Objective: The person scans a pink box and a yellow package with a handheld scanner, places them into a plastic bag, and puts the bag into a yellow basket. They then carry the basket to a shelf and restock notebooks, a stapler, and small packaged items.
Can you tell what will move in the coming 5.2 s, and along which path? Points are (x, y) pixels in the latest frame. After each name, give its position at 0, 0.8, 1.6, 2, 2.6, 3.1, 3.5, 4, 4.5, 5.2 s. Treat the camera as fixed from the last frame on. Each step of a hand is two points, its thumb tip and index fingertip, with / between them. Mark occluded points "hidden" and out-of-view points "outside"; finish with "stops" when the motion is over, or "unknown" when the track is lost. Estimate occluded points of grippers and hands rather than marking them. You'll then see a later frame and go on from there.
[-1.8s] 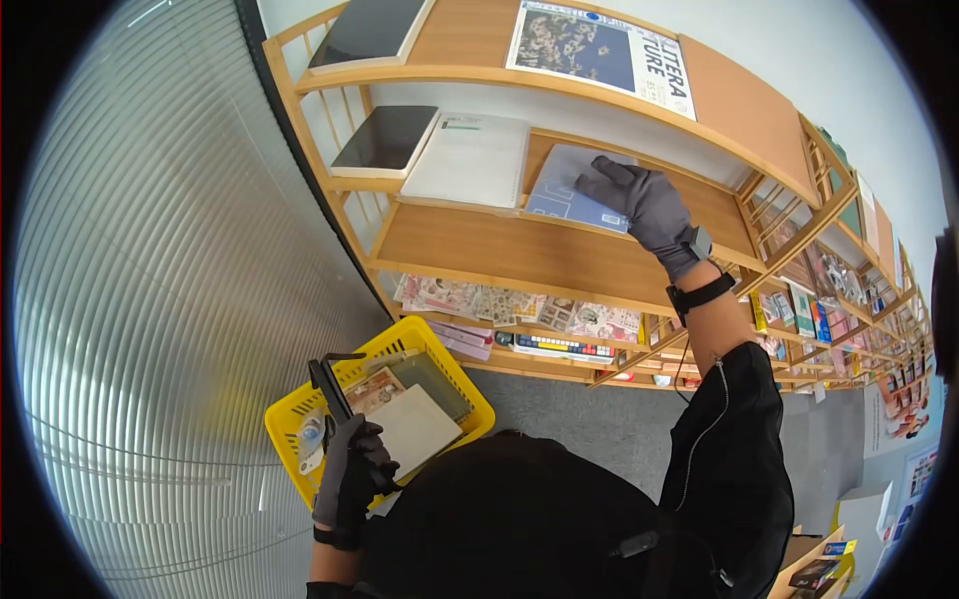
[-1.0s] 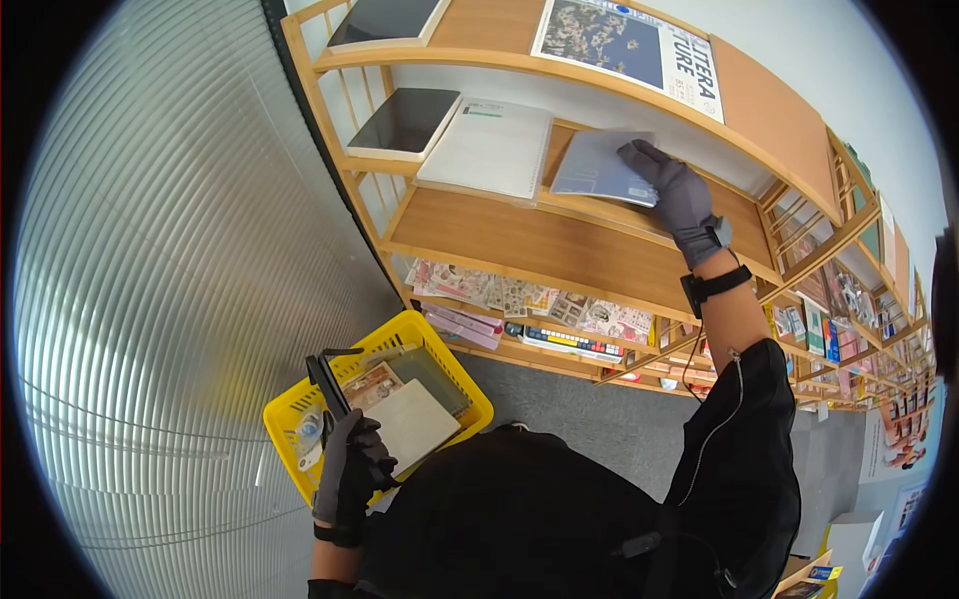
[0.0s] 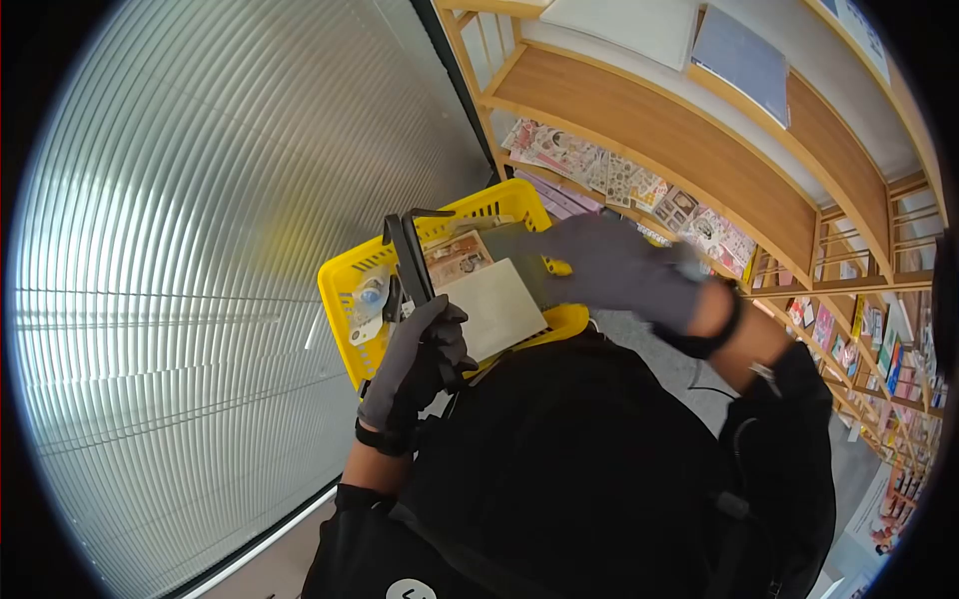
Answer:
yellow shopping basket: (447, 285) (433, 297) (449, 283) (473, 275) (482, 269) (488, 271) (488, 264) (487, 263) (455, 268) (437, 286)
white spiral notebook: (491, 307) (487, 309) (685, 273) (852, 288) (851, 202) (851, 149) (850, 143) (835, 128) stops
slim brown stationery package: (456, 259) (433, 271) (480, 251) (497, 247) (511, 244) (522, 243) (520, 238) (518, 236) (481, 236) (491, 282)
gray-green spiral notebook: (514, 250) (490, 250) (502, 290) (515, 286) (522, 282) (530, 285) (529, 280) (531, 277) (499, 278) (464, 272)
blue correction tape package: (369, 304) (358, 316) (371, 297) (384, 296) (386, 292) (392, 295) (394, 285) (393, 289) (370, 285) (358, 300)
left hand: (439, 300)/(458, 317) (427, 313)/(447, 330) (451, 289)/(462, 309) (451, 283)/(459, 302) (451, 280)/(457, 297) (455, 276)/(459, 294) (455, 267)/(459, 285) (454, 278)/(458, 295) (457, 301)/(464, 316) (459, 323)/(467, 333)
right hand: (552, 292)/(519, 237) (498, 292)/(508, 278) (771, 233)/(740, 212) (912, 344)/(911, 296) (891, 204)/(899, 197) (872, 158)/(877, 155) (877, 217)/(885, 206) (844, 164)/(864, 165) (635, 238)/(620, 189) (509, 289)/(501, 258)

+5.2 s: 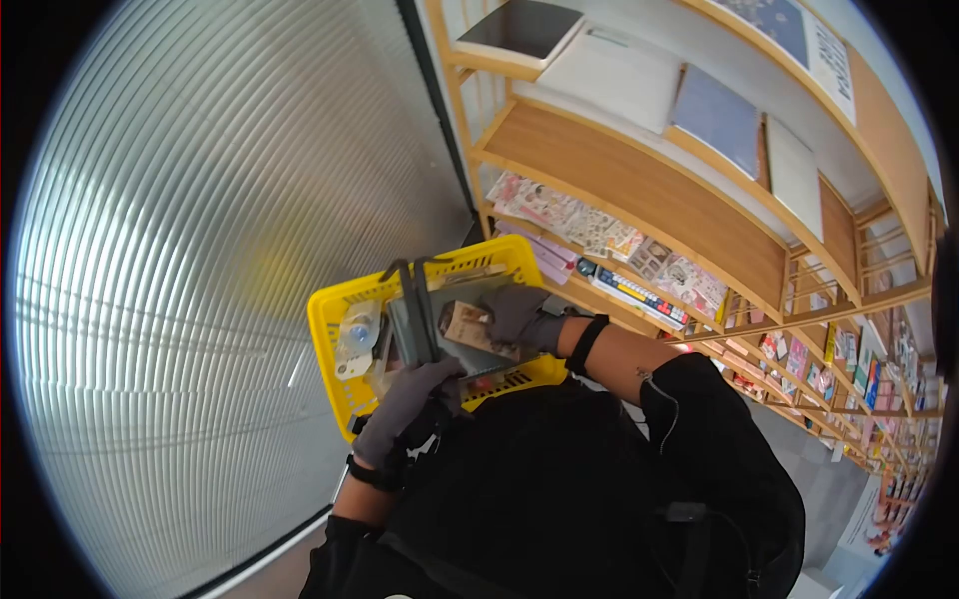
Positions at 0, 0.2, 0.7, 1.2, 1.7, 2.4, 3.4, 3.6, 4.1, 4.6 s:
yellow shopping basket: (432, 329) (437, 322) (450, 321) (459, 319) (481, 326) (444, 324) (440, 328) (462, 322) (483, 337) (480, 328)
slim brown stationery package: (479, 328) (478, 331) (485, 320) (634, 240) (777, 259) (761, 274) stops
gray-green spiral notebook: (457, 317) (471, 306) (473, 306) (498, 315) (513, 320) (469, 317) (468, 301) (494, 291) (559, 257) (835, 250)
dark navy book: hidden hidden hidden hidden hidden hidden (470, 357) (496, 347) (533, 346) (508, 331)
blue correction tape package: (357, 338) (363, 333) (373, 322) (379, 323) (396, 349) (371, 335) (364, 322) (383, 311) (413, 332) (397, 345)
left hand: (452, 364)/(459, 374) (454, 364)/(460, 375) (477, 357)/(482, 371) (459, 357)/(461, 371) (450, 356)/(463, 371) (461, 356)/(465, 368) (457, 364)/(460, 375) (468, 359)/(476, 373) (468, 347)/(482, 359) (452, 343)/(457, 354)
right hand: (494, 335)/(487, 306) (495, 337)/(499, 319) (483, 350)/(486, 302) (630, 246)/(621, 232) (775, 263)/(786, 266) (504, 373)/(465, 321) (510, 311)/(499, 293) (524, 305)/(513, 286) (566, 288)/(557, 266) (861, 285)/(858, 274)

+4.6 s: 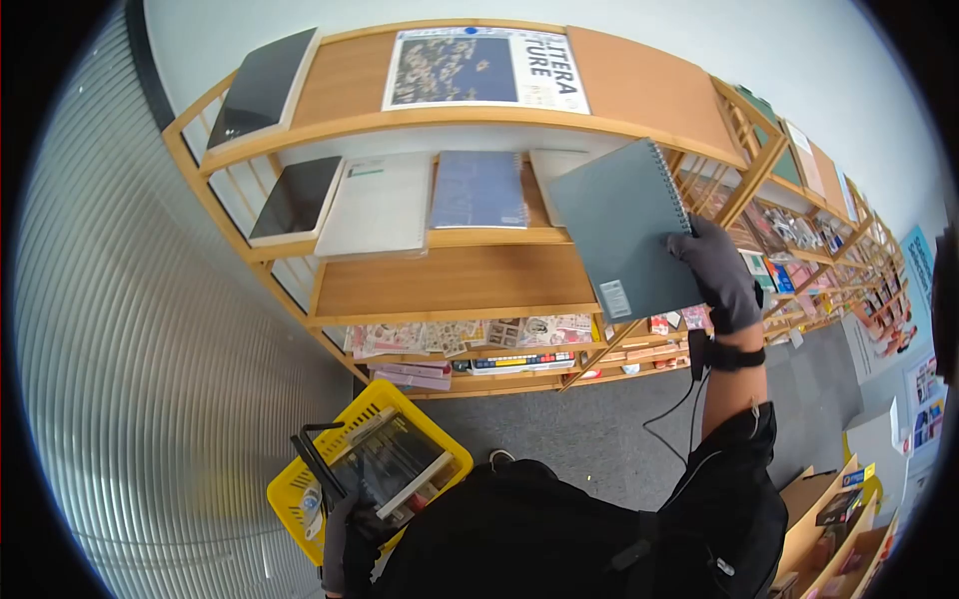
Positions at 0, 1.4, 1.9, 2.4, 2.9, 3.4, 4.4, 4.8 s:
yellow shopping basket: (367, 472) (378, 461) (360, 466) (340, 486) (342, 492) (346, 478) (382, 455) (387, 454)
gray-green spiral notebook: (629, 232) (651, 199) (640, 205) (640, 205) (640, 205) (640, 205) hidden hidden
dark navy book: (390, 464) (402, 452) (392, 454) (389, 445) (365, 445) (389, 412) (656, 206) (650, 206)
blue correction tape package: (312, 511) (323, 502) (309, 500) (288, 500) (287, 505) hidden hidden hidden
left hand: (352, 492)/(361, 499) (356, 484)/(370, 495) (359, 499)/(375, 504) (385, 510)/(396, 517) (382, 515)/(384, 520) (372, 506)/(379, 510) (368, 484)/(383, 484) (371, 485)/(384, 489)
right hand: (672, 241)/(667, 232) (652, 249)/(641, 214) (454, 443)/(424, 417) (395, 471)/(365, 447) (398, 437)/(379, 419) (421, 385)/(417, 372) (703, 196)/(690, 207) (673, 221)/(683, 178)

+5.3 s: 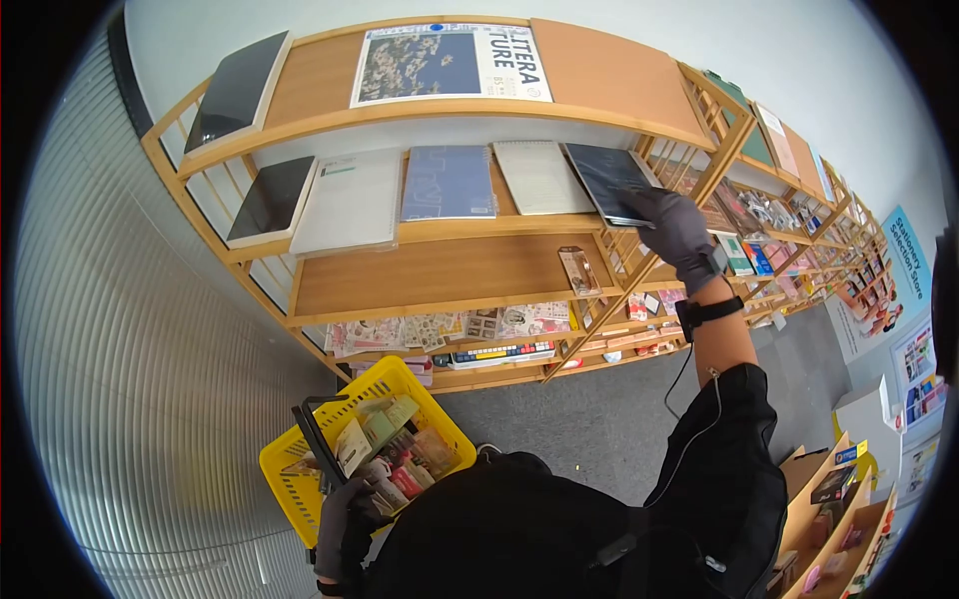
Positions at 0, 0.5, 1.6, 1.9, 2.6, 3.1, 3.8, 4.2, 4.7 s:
yellow shopping basket: (366, 448) (346, 459) (340, 469) (348, 458) (334, 463) (334, 460) (334, 470) (331, 477) (314, 492)
green stationery package: (381, 427) (360, 432) (339, 451) (346, 441) (351, 440) (366, 447) (362, 442) hidden hidden
packaged stapler: hidden (303, 478) hidden hidden (293, 478) (291, 478) (289, 486) (284, 493) (261, 513)
brown and beige stationery package: (433, 448) (404, 451) (396, 451) (405, 441) (393, 453) hidden hidden hidden hidden
pink-purple stationery package: hidden hidden hidden hidden (313, 488) (312, 489) (312, 492) (310, 498) (296, 513)
left hand: (354, 481)/(370, 487) (364, 492)/(373, 498) (347, 506)/(355, 511) (352, 496)/(362, 504) (366, 503)/(370, 507) (364, 494)/(370, 502) (365, 498)/(373, 507) (370, 503)/(372, 510) (374, 511)/(378, 516)
right hand: (646, 225)/(626, 193) (456, 410)/(421, 391) (522, 251)/(527, 258) (544, 241)/(564, 232) (368, 437)/(353, 422) (388, 445)/(383, 433) (377, 444)/(364, 426) (348, 466)/(339, 441) (314, 480)/(309, 462)

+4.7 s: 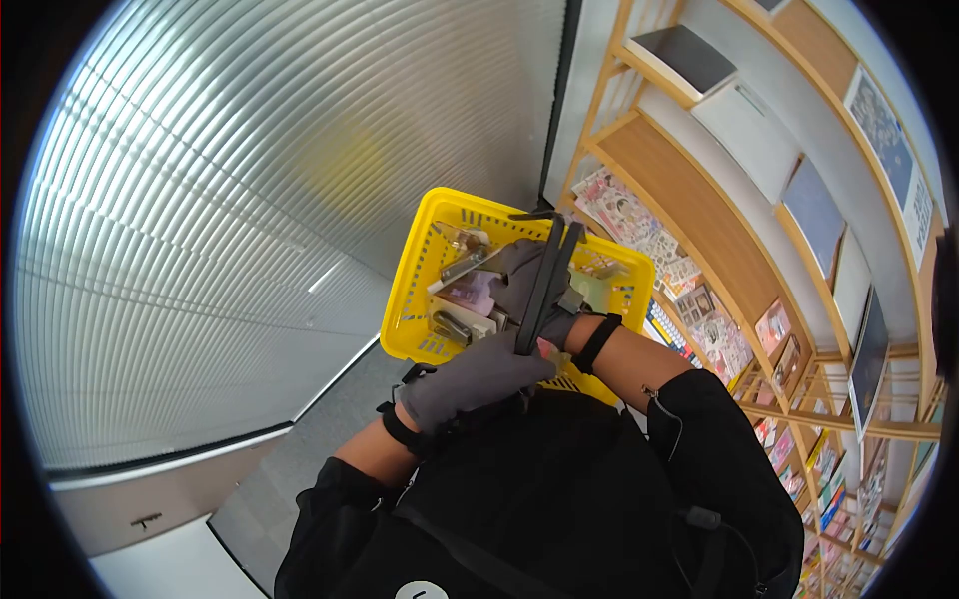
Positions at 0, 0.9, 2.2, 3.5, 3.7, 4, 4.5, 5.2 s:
yellow shopping basket: (514, 295) (503, 298) (547, 296) (513, 288) (533, 288) (543, 294) (518, 290) (493, 282)
green stationery package: hidden hidden (587, 318) (559, 306) (576, 309) (585, 317) (568, 312) (545, 304)
packaged stapler: (463, 265) (458, 276) (753, 275) (753, 286) stops
brown and beige stationery package: hidden hidden hidden (596, 277) (683, 263) (723, 252) (732, 248) (732, 248)
pink-purple stationery package: (470, 292) (450, 304) (503, 293) (464, 288) (491, 280) (500, 290) (473, 284) (444, 277)
left hand: (556, 368)/(541, 370) (547, 373)/(532, 375) (534, 350)/(525, 355) (526, 342)/(517, 350) (535, 343)/(526, 351) (539, 348)/(530, 356) (541, 348)/(532, 357) (523, 348)/(512, 353)
right hand: (494, 276)/(509, 260) (475, 293)/(470, 251) (748, 285)/(757, 279) (624, 266)/(625, 260) (719, 256)/(714, 261) (753, 243)/(748, 250) (583, 276)/(574, 255) (561, 275)/(558, 266)

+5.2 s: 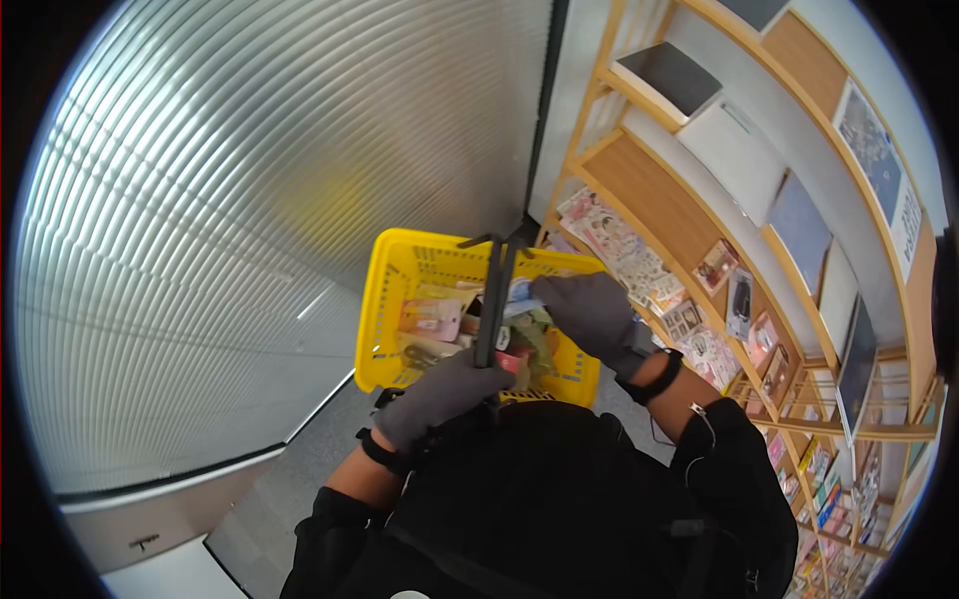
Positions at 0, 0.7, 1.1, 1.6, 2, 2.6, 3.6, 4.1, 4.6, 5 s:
yellow shopping basket: (479, 317) (513, 319) (497, 317) (477, 316) (487, 314) (452, 313) (447, 315) (478, 312) (446, 317) (446, 317)
green stationery package: (532, 337) (556, 337) (548, 334) (538, 331) (530, 328) (510, 338) (508, 343) (525, 335) hidden hidden
blue correction tape package: (520, 295) (688, 237) stops
pink-purple stationery package: (432, 317) (479, 317) (449, 315) (439, 318) (631, 240) (635, 200) stops
pale yellow stationery package: hidden hidden hidden hidden (446, 293) (406, 293) (511, 295) (643, 171) (595, 177) (595, 177)
left hand: (511, 381)/(500, 386) (517, 374)/(506, 380) (531, 378)/(521, 384) (521, 379)/(513, 380) (504, 370)/(495, 379) (508, 381)/(499, 386) (501, 380)/(493, 386) (513, 375)/(503, 382) (506, 390)/(498, 395) (506, 398)/(498, 399)
right hand: (547, 307)/(544, 297) (695, 265)/(696, 255) (529, 326)/(527, 310) (471, 330)/(476, 318) (667, 255)/(662, 261) (583, 253)/(581, 242) (552, 279)/(558, 293) (647, 181)/(646, 185) (550, 265)/(542, 267) (441, 371)/(453, 344)

